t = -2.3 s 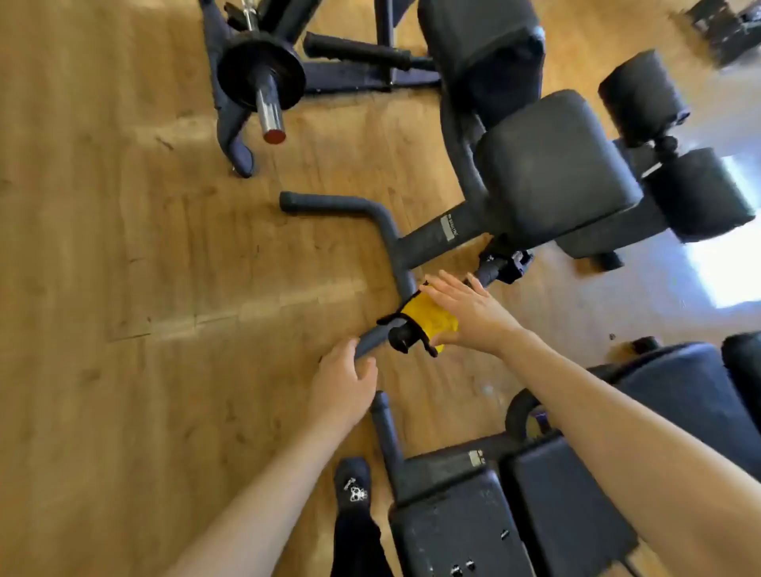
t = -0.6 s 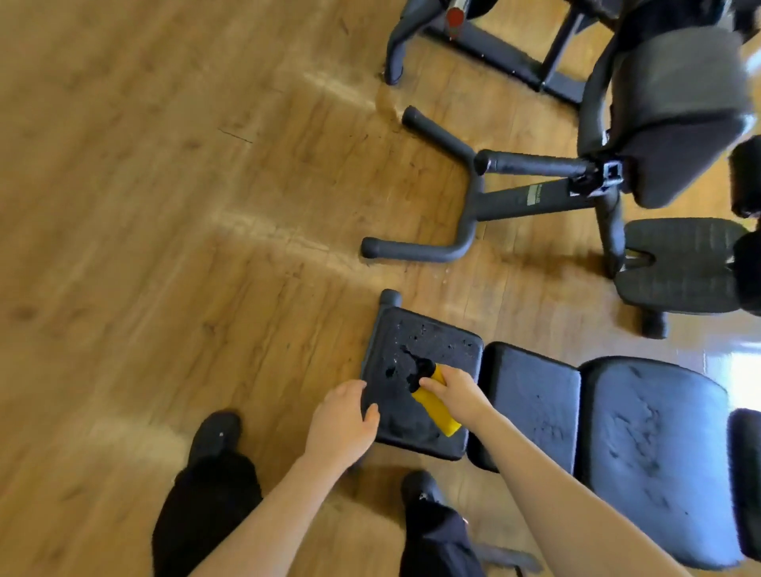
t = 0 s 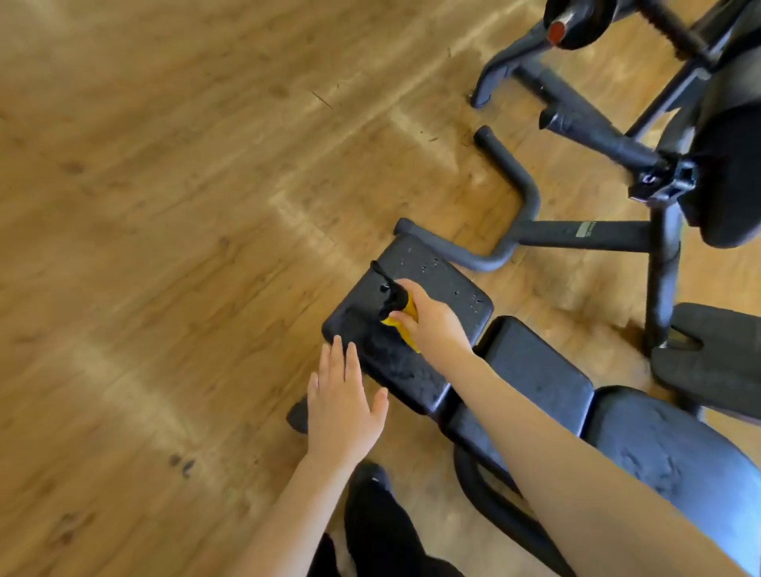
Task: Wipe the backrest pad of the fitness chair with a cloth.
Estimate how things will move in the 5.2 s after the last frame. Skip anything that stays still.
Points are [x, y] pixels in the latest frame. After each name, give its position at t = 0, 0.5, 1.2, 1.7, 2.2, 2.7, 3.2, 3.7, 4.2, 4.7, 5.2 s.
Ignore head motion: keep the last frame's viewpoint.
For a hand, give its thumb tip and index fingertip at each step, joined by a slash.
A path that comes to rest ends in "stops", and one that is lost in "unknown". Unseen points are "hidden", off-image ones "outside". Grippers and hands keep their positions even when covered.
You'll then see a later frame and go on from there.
yellow cloth with black trim: [404, 316] [396, 331] [416, 348] [397, 338] [370, 318] [397, 256] [369, 316] [373, 332] [412, 259] [386, 322] [424, 285]
left hand: [383, 376]/[346, 330] [393, 382]/[332, 343] [401, 393]/[342, 341] [399, 395]/[343, 336] [388, 372]/[326, 320] [388, 373]/[319, 321] [389, 372]/[321, 320] [389, 374]/[321, 322] [389, 373]/[321, 321] [393, 383]/[322, 324] [393, 385]/[323, 323]
right hand: [392, 306]/[397, 275] [403, 339]/[366, 333] [403, 371]/[389, 342] [393, 351]/[371, 330] [382, 322]/[358, 308] [417, 262]/[386, 251] [382, 325]/[349, 309] [387, 338]/[359, 329] [432, 269]/[406, 251] [392, 332]/[376, 316] [437, 293]/[417, 281]

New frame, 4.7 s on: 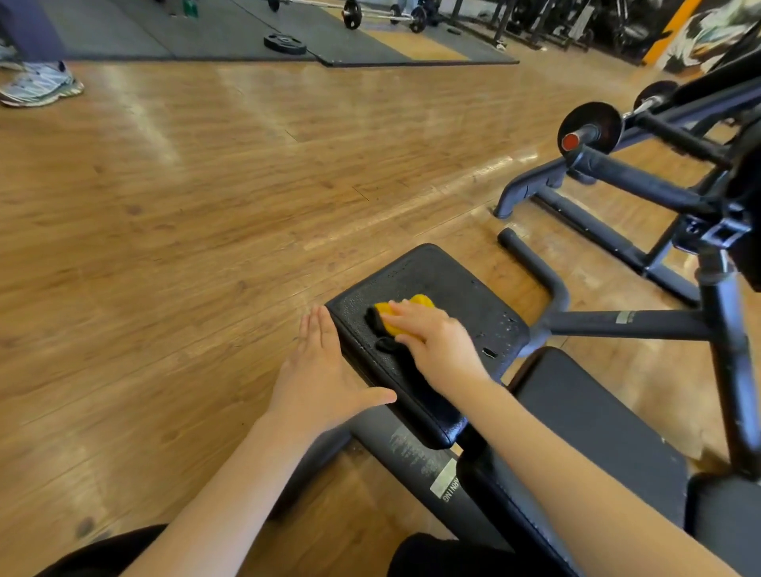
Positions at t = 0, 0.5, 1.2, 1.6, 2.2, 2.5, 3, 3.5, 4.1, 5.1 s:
yellow cloth with black trim: [397, 315] [446, 290] [404, 344] [446, 309] [421, 358] [427, 368] [502, 309] [437, 378] [408, 344] [449, 384]
left hand: [398, 388]/[320, 300] [398, 390]/[322, 296] [403, 392]/[327, 297] [405, 405]/[333, 301] stops
right hand: [403, 331]/[386, 309] [461, 302]/[438, 286] [417, 368]/[394, 352] [465, 328]/[434, 310] [432, 383]/[405, 372] [453, 388]/[416, 371] [500, 318]/[493, 299] [444, 399]/[426, 377] [410, 362]/[392, 336] [436, 410]/[426, 379]

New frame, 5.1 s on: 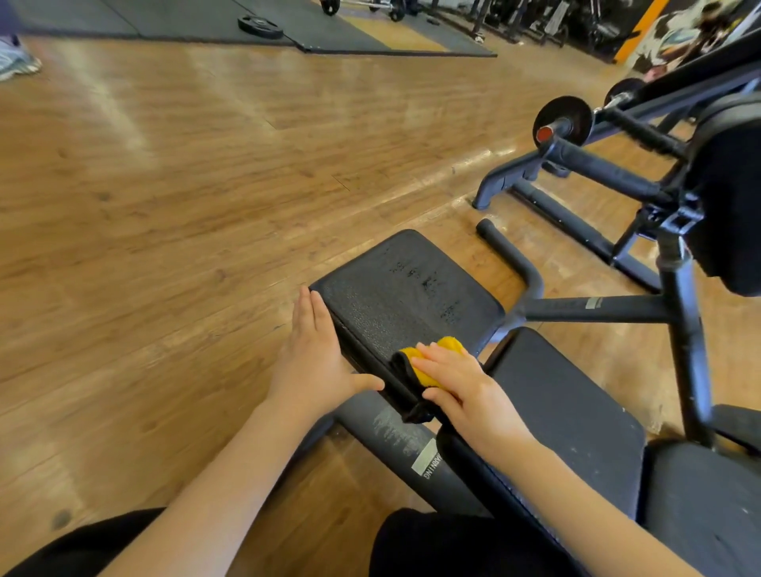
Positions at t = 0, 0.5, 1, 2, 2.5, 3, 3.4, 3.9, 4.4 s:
yellow cloth with black trim: [428, 360] [348, 265] [428, 333] [418, 291] [436, 277] [400, 248] [451, 274] [416, 250] [456, 275]
right hand: [416, 385]/[407, 357] [345, 277]/[336, 255] [420, 345]/[410, 316] [415, 302]/[407, 276] [431, 288]/[426, 264] [394, 254]/[392, 238] [448, 284]/[444, 262] [413, 256]/[408, 237] [453, 283]/[451, 260]

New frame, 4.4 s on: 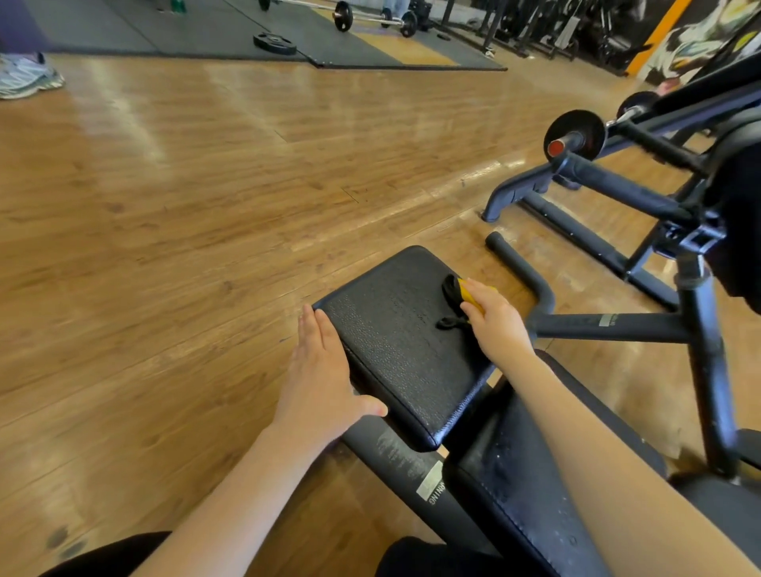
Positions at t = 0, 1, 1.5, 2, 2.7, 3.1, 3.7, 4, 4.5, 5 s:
yellow cloth with black trim: [465, 294] [484, 291] [491, 299] [429, 250] [437, 253] [490, 298] [457, 268] [502, 309] [400, 244] [375, 263]
right hand: [462, 303]/[460, 278] [472, 289]/[478, 288] [472, 301]/[484, 298] [411, 249]/[427, 238] [420, 252]/[431, 270] [465, 300]/[472, 311] [435, 268]/[446, 286] [482, 303]/[501, 331] [386, 235]/[398, 261] [359, 266]/[373, 279]

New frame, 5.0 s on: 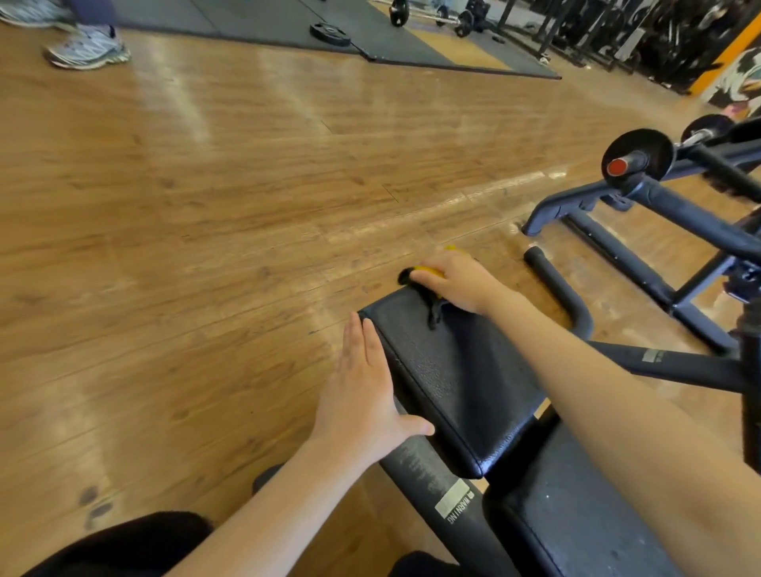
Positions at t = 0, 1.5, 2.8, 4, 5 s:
yellow cloth with black trim: [429, 272] [409, 317] [447, 381] [469, 410] [474, 409]
left hand: [437, 419]/[367, 308] [401, 413]/[340, 313] [376, 427]/[368, 307] [385, 410]/[370, 304] [418, 406]/[392, 319]
right hand: [413, 273]/[424, 288] [370, 347]/[355, 324] [395, 383]/[428, 325] [416, 477]/[433, 394] [435, 449]/[434, 373]

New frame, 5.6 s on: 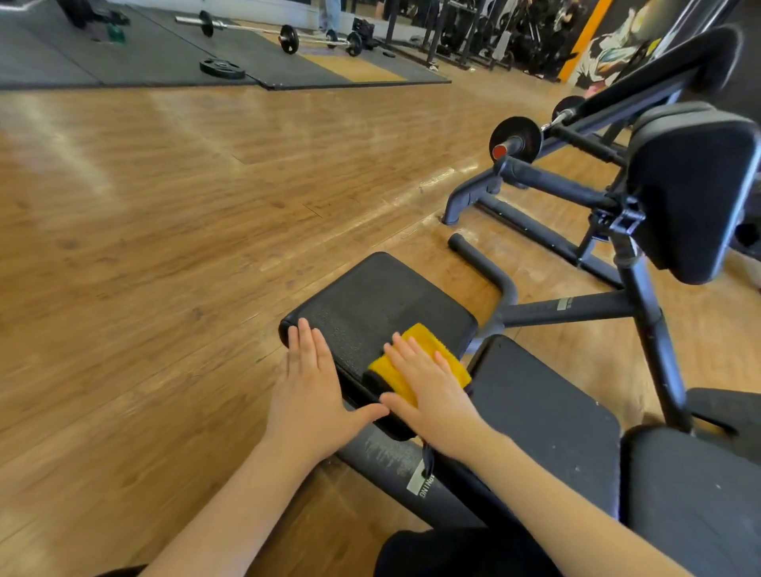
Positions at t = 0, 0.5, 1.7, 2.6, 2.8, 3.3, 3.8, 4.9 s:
yellow cloth with black trim: [416, 363] [457, 322] [419, 365] [410, 369] [413, 375] [416, 381] [397, 395] [502, 349]
left hand: [388, 399]/[312, 320] [389, 406]/[313, 322] [373, 404]/[320, 321] [353, 412]/[351, 337] [355, 400]/[350, 336] [356, 419]/[352, 346] [398, 455]/[362, 355] [462, 467]/[406, 363]
right hand: [377, 389]/[382, 334] [441, 320]/[479, 319] [404, 383]/[394, 341] [383, 398]/[380, 365] [393, 392]/[383, 371] [398, 389]/[396, 356] [401, 411]/[372, 385] [520, 354]/[495, 325]

